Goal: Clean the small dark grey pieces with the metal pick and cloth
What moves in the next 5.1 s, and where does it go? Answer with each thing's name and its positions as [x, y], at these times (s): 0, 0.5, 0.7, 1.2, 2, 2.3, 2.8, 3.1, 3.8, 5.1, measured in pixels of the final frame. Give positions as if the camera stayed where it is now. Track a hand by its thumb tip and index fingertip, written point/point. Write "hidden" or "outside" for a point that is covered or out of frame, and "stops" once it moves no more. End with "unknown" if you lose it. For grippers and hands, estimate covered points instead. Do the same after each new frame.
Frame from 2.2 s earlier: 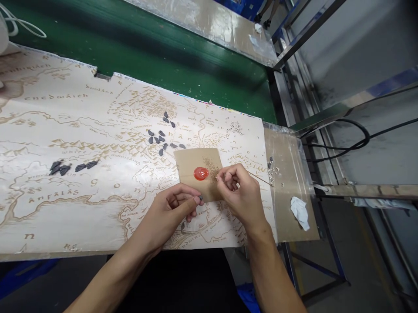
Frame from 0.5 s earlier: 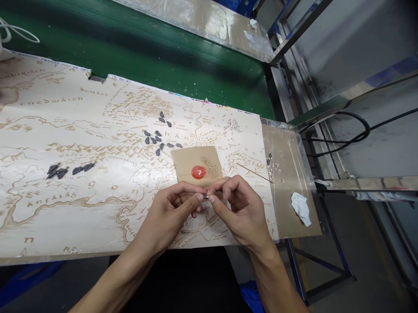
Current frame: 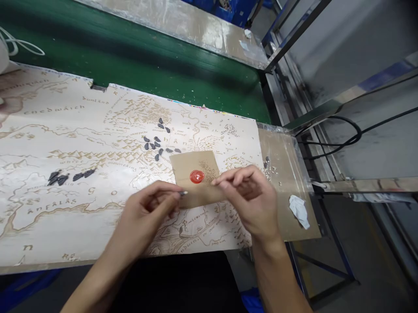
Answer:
small dark grey teardrop piece: [182, 193] [121, 179] [96, 173] stops
tiny pale peg: hidden hidden hidden [207, 179] [203, 197] [203, 197] [200, 203] [199, 198] [200, 178] [210, 192]
right hand: [219, 180]/[233, 184] [226, 140]/[229, 138] [226, 141]/[227, 138] [205, 183]/[229, 183] [203, 196]/[226, 199] [203, 195]/[227, 200] [203, 201]/[220, 206] [202, 198]/[219, 203] [205, 178]/[213, 184] [213, 190]/[228, 195]

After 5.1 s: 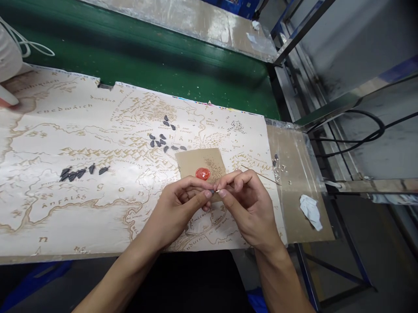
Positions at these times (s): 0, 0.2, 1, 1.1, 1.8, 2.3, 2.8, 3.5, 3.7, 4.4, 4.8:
white cloth: [311, 211] [311, 211] [311, 211] [311, 211] [319, 207] [324, 205] [247, 223] [248, 225] [249, 225] [246, 229] [269, 221]
small dark grey teardrop piece: [214, 191] [215, 192] [212, 193] [212, 194] [219, 194] [233, 195] [238, 197] hidden hidden hidden [241, 194]
tiny pale peg: [217, 190] [217, 192] [214, 192] [214, 192] [218, 193] [229, 193] hidden hidden hidden hidden [231, 190]
left hand: [215, 191]/[216, 190] [215, 192]/[217, 190] [215, 193]/[215, 191] [215, 193]/[214, 191] [218, 196]/[218, 192] [228, 195]/[226, 196] [236, 202]/[230, 195] [237, 199]/[229, 196] [233, 199]/[230, 196] [232, 200]/[229, 199] [232, 194]/[228, 194]
right hand: [219, 189]/[236, 194] [220, 190]/[235, 194] [217, 193]/[231, 201] [217, 192]/[231, 202] [297, 189]/[301, 187] [321, 197]/[321, 198] [226, 202]/[237, 206] [230, 200]/[239, 207] [235, 201]/[239, 206] [230, 200]/[242, 209] [267, 191]/[273, 203]

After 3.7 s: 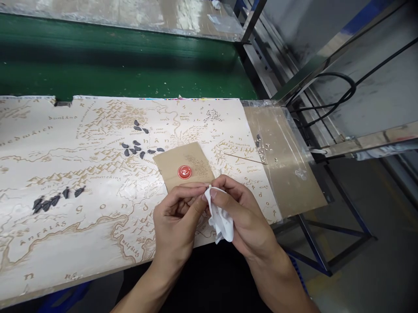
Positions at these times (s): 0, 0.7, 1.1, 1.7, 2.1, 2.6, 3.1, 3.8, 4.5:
white cloth: [220, 217] [220, 221] [247, 206] [287, 192] [303, 187] stops
small dark grey teardrop piece: hidden hidden [202, 188] [129, 183] [108, 183] [83, 187] stops
left hand: [210, 192]/[206, 190] [209, 194]/[206, 194] [205, 188]/[202, 189] [128, 186]/[125, 183] [105, 187]/[105, 188] [100, 179]/[97, 177] [151, 178]/[149, 171] [188, 183]/[191, 184] [189, 186]/[192, 186]
right hand: [205, 195]/[215, 198] [202, 195]/[220, 200] [243, 176]/[253, 186] unknown

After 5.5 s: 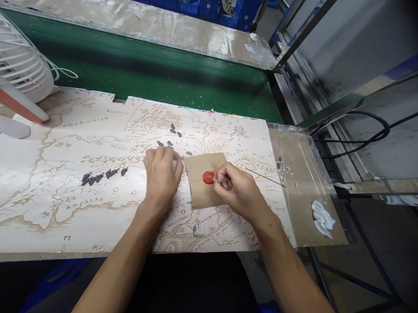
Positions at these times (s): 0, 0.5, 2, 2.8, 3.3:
small dark grey teardrop piece: hidden [184, 163] [220, 188] [219, 190] [225, 196]
tiny pale peg: [213, 179] [223, 181] [224, 191] [221, 191] [227, 198]
left hand: [177, 158]/[179, 160] [183, 166]/[188, 161] [225, 187]/[221, 190] [225, 189]/[220, 190] [230, 196]/[225, 197]
right hand: [219, 183]/[221, 184] [227, 184]/[230, 184] [223, 190]/[243, 196] [223, 191]/[240, 200] [228, 197]/[245, 207]

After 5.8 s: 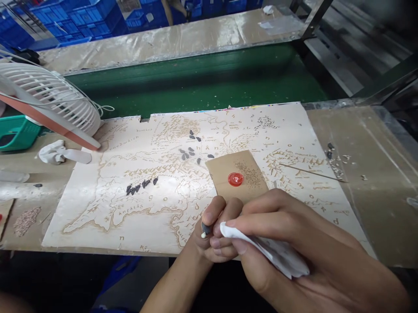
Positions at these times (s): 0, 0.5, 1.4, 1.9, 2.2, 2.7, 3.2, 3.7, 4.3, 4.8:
white cloth: [271, 250] [263, 253] [272, 246] [359, 229] [386, 224] [416, 218] stops
small dark grey teardrop piece: hidden [221, 224] [245, 213] [209, 187] [156, 180] [154, 180] stops
tiny pale peg: hidden hidden hidden hidden hidden hidden hidden [255, 175] [251, 188] [251, 192]
right hand: [234, 234]/[224, 245] [233, 232]/[228, 243] [248, 220]/[256, 222] unknown

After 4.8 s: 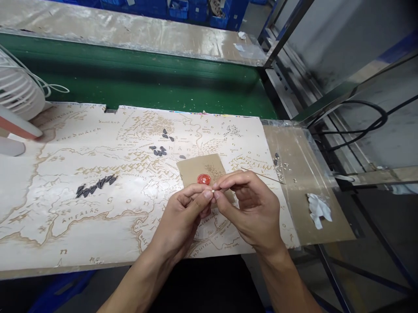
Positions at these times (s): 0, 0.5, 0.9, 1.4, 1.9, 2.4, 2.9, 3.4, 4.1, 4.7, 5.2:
small dark grey teardrop piece: hidden [206, 199] [200, 199] [197, 197] [206, 197] [213, 199] [214, 199] [214, 202] [217, 205] [216, 200] [218, 195]
tiny pale peg: [213, 191] [214, 186] [207, 182] [213, 179] [218, 192] [216, 197] [217, 197] [216, 200] [219, 203] [219, 198] [221, 192]
left hand: [217, 192]/[216, 195] [209, 194]/[206, 191] [201, 197]/[202, 194] [203, 196]/[199, 195] [208, 196]/[208, 194] [213, 196]/[214, 194] [214, 197]/[214, 195] [215, 199]/[215, 200] [218, 202]/[218, 203] [218, 199]/[216, 199] [220, 194]/[218, 194]
right hand: [213, 192]/[220, 188] [215, 185]/[226, 188] [214, 183]/[220, 187] [218, 181]/[226, 186] [219, 188]/[237, 191] [215, 197]/[237, 198] [216, 196]/[238, 198] [215, 199]/[236, 202] [219, 204]/[239, 210] [284, 187]/[288, 185] unknown

